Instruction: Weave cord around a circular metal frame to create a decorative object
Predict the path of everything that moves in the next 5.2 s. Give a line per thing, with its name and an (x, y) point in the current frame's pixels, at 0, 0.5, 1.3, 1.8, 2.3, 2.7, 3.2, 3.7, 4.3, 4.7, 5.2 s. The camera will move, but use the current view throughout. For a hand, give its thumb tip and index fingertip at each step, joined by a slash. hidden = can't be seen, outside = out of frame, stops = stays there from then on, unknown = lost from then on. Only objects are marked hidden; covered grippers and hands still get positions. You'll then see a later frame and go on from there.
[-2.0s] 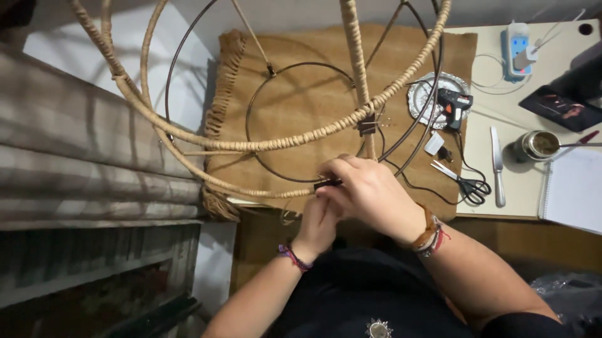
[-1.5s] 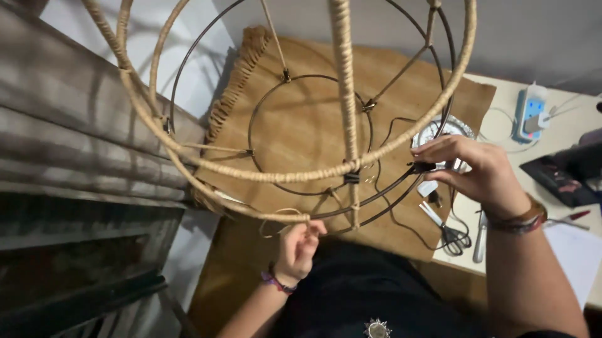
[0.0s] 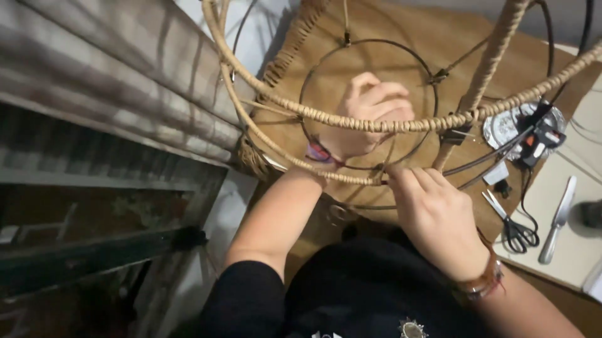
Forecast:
tan cord: (384, 167) (398, 209) (387, 225) (392, 234) (385, 214) (403, 222) (396, 219) (378, 200) (401, 204) (399, 206) (392, 194)
left hand: (406, 123)/(411, 117) (352, 200)/(360, 191) (393, 221)/(385, 243) (392, 218)/(396, 252) (392, 230)/(413, 245) (399, 216)/(384, 228) (397, 217)/(402, 223) (394, 229)/(389, 228) (398, 219)/(394, 218) (403, 223)/(383, 223) (376, 177)/(383, 192)
right hand: (395, 177)/(388, 169) (413, 251)/(402, 263) (416, 252)/(423, 248) (415, 257)/(427, 253) (418, 259)/(429, 260) (422, 253)/(406, 241) (431, 258)/(418, 252) (425, 233)/(408, 214) (443, 243)/(425, 218) (444, 247)/(427, 214) (427, 216)/(414, 212)

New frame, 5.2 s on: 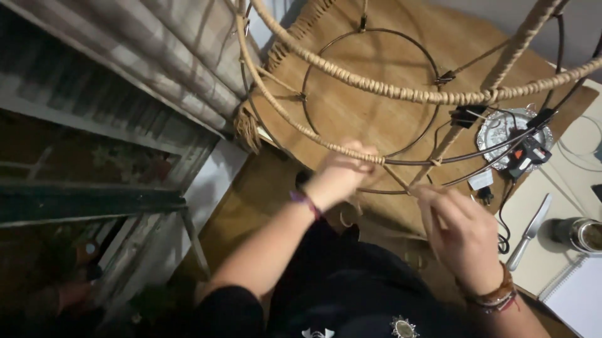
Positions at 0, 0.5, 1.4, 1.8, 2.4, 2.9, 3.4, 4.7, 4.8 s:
tan cord: (390, 177) (395, 143) (392, 208) (398, 181) (420, 179) (420, 185) (396, 200) (404, 205) (396, 211)
left hand: (376, 159)/(380, 175) (417, 118)/(410, 107) (386, 182)/(408, 203) (406, 202)/(400, 209) (395, 202)/(381, 197) (400, 197)/(383, 197) (401, 200)/(395, 209) (392, 216)/(417, 199) (398, 203)/(417, 215)
right hand: (423, 200)/(411, 195) (394, 154)/(387, 156) (397, 234)/(408, 245) (424, 225)/(409, 181) (436, 213)/(422, 200) (438, 220)/(421, 198) (428, 229)/(417, 235) (424, 214)/(416, 203) (413, 231)/(407, 227)

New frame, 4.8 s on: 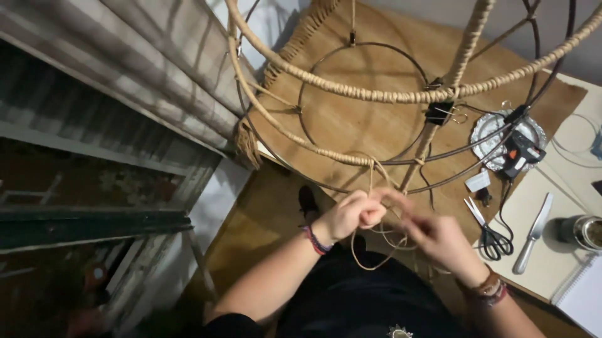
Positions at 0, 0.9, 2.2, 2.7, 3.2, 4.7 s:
tan cord: (386, 211) (382, 225) (380, 176) (381, 187) (387, 219) (405, 199)
left hand: (383, 200)/(403, 212) (363, 178)/(368, 181) (371, 173)/(386, 182) (388, 208)/(376, 220) (396, 210)/(388, 228) (395, 192)/(393, 219)
right hand: (406, 231)/(400, 228) (414, 247)/(433, 247) (472, 248)/(491, 243) (401, 233)/(401, 223) (419, 249)/(419, 243) (413, 237)/(423, 242)

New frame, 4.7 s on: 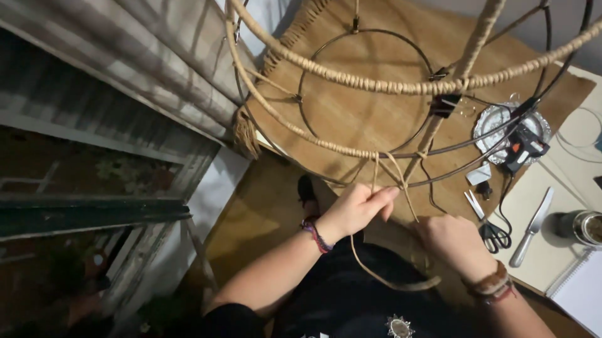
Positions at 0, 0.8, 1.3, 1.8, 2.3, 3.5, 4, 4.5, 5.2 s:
tan cord: (404, 192) (388, 212) (386, 205) (382, 196) (402, 188) (390, 175) (419, 167) (391, 193) (387, 189)
left hand: (395, 186)/(392, 213) (391, 189)/(405, 200) (383, 190)/(400, 198) (384, 196)/(368, 220) (368, 193)/(369, 207) (356, 173)/(362, 167) (375, 168)/(387, 184) (389, 196)/(375, 218) (393, 198)/(388, 205)
right hand: (411, 231)/(422, 236) (423, 225)/(424, 226) (409, 232)/(410, 228) (413, 237)/(414, 235) (420, 230)/(423, 221) (398, 224)/(387, 227) (515, 241)/(501, 248) (406, 231)/(401, 217) (420, 233)/(418, 243)

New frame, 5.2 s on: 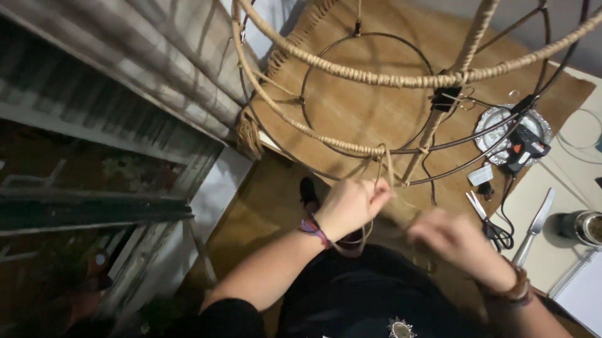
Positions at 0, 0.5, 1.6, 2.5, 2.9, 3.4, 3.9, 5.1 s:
tan cord: (390, 188) (393, 191) (388, 208) (375, 171) (391, 135) (394, 186) (407, 184) (392, 200)
left hand: (396, 196)/(390, 203) (391, 188)/(401, 203) (388, 187)/(404, 206) (384, 155)/(382, 155) (417, 102)/(420, 101) (375, 172)/(397, 173) (385, 176)/(403, 193) (393, 196)/(395, 218)
right hand: (422, 232)/(420, 241) (412, 238)/(407, 234) (404, 234)/(410, 235) (451, 190)/(433, 190) (394, 143)/(386, 139) (398, 241)/(388, 249) (421, 243)/(420, 241) (425, 250)/(424, 250)

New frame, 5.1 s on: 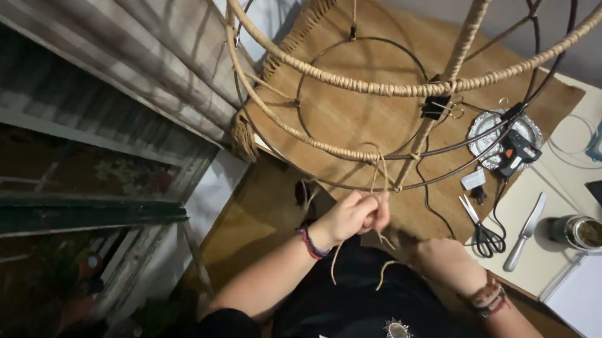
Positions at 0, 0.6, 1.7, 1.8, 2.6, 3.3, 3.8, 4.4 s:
tan cord: (384, 207) (400, 200) (378, 206) (398, 200) (386, 203) (391, 186) (384, 187) (384, 183)
left hand: (384, 203)/(386, 226) (398, 207)/(372, 213) (384, 201)/(376, 222) (394, 211)/(375, 217) (394, 127)/(394, 132) (360, 180)/(379, 179) (376, 179)/(390, 195) (397, 199)/(378, 202)
right hand: (417, 257)/(416, 256) (417, 221)/(404, 199) (404, 228)/(406, 226) (418, 214)/(401, 191) (419, 194)/(408, 187) (394, 241)/(383, 249) (424, 246)/(424, 247) (430, 215)/(412, 207)

